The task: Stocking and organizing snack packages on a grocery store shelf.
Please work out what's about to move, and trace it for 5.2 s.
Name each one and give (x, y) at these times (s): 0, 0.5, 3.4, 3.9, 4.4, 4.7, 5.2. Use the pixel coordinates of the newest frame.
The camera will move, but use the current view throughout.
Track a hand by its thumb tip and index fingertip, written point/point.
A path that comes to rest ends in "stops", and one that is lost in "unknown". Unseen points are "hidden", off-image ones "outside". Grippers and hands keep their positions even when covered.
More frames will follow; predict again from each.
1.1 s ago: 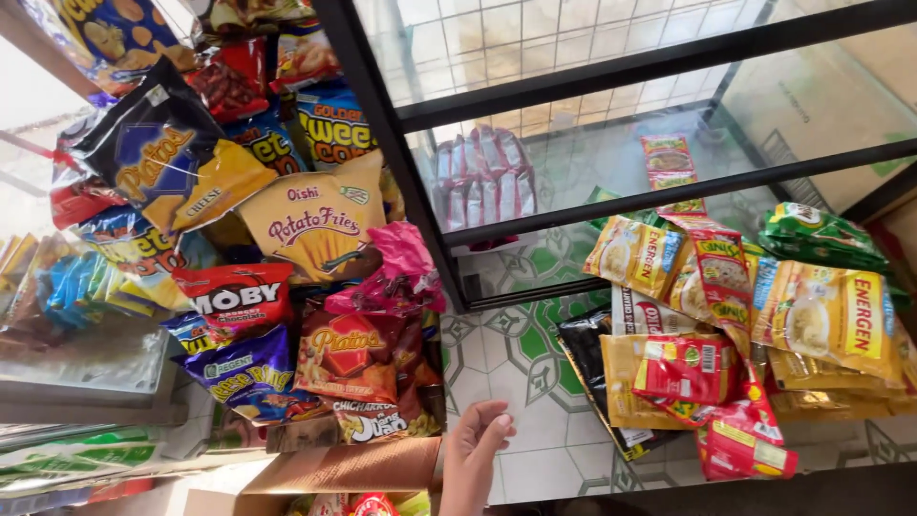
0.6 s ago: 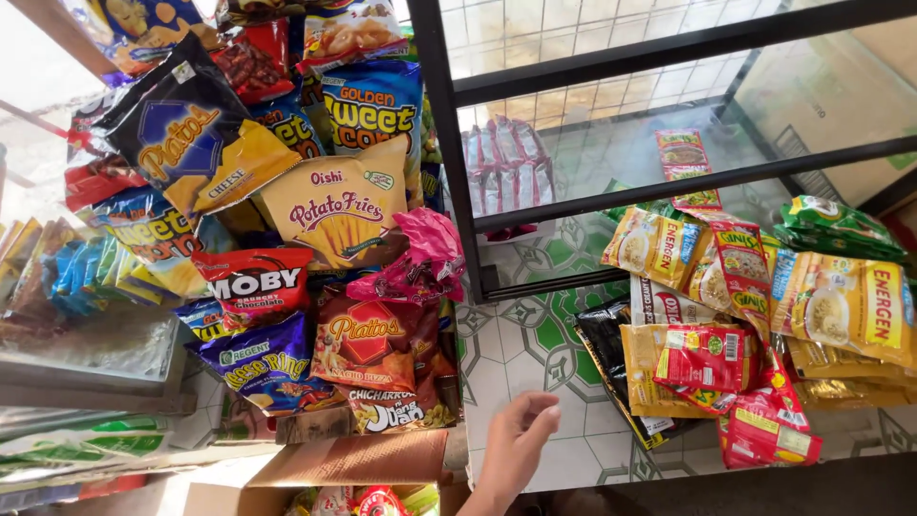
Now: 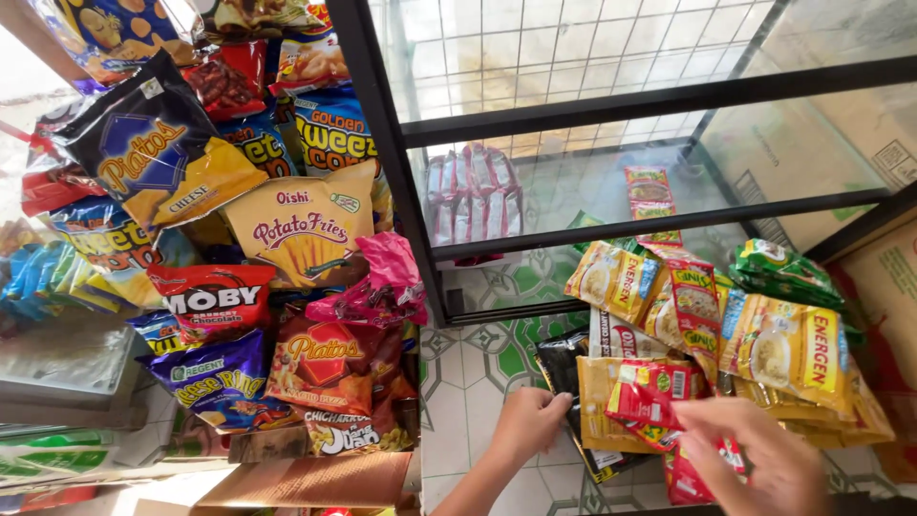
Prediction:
black Kopiko coffee sachet strip: (576, 401) (553, 419) (653, 394) (643, 369) (681, 346) (673, 354) (651, 376)
left hand: (567, 394)/(558, 426) (546, 401)/(532, 431) (493, 377)/(492, 353) (502, 385)/(480, 389) (548, 383)/(531, 395) (538, 382)/(527, 393) (503, 356)/(499, 369)
right hand: (689, 443)/(684, 408) (597, 422)/(606, 373) unknown

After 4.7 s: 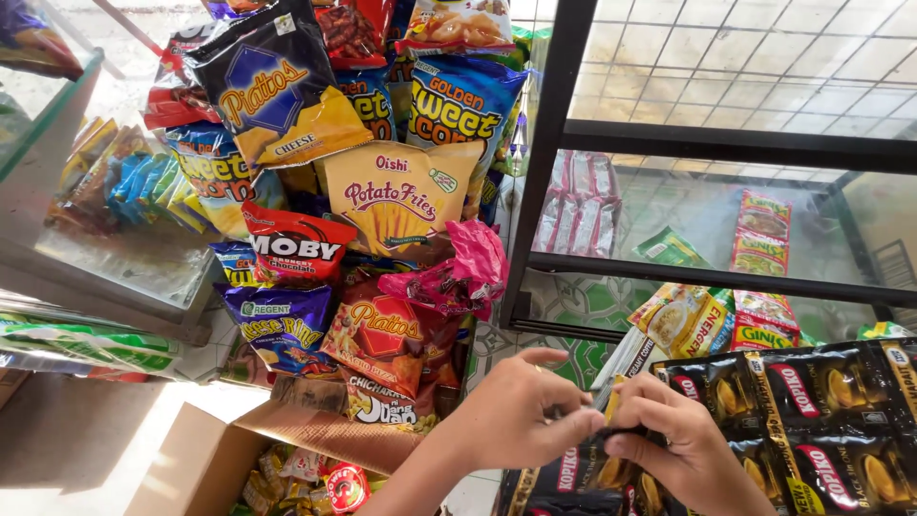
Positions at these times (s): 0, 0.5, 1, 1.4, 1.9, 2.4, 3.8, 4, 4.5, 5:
black Kopiko coffee sachet strip: (745, 427) (708, 437) (757, 427) (738, 431) (712, 429) (703, 427) (688, 430) (687, 428) (604, 435) (593, 435)
left hand: (594, 426)/(576, 430) (556, 381)/(547, 390) (575, 391)/(565, 394) (573, 374)/(597, 348) (474, 382)/(537, 390) (471, 386)/(521, 353) (520, 400)/(570, 373) (541, 426)/(583, 408) (489, 433)/(530, 346) (481, 418)/(520, 342)
right hand: (608, 448)/(624, 435) (720, 390)/(708, 398) (686, 391)/(680, 408) (614, 364)/(612, 378) (547, 367)/(550, 353) (638, 360)/(651, 339) (561, 371)/(571, 371) (553, 369)/(565, 363) (622, 367)/(628, 357) (679, 384)/(688, 382)

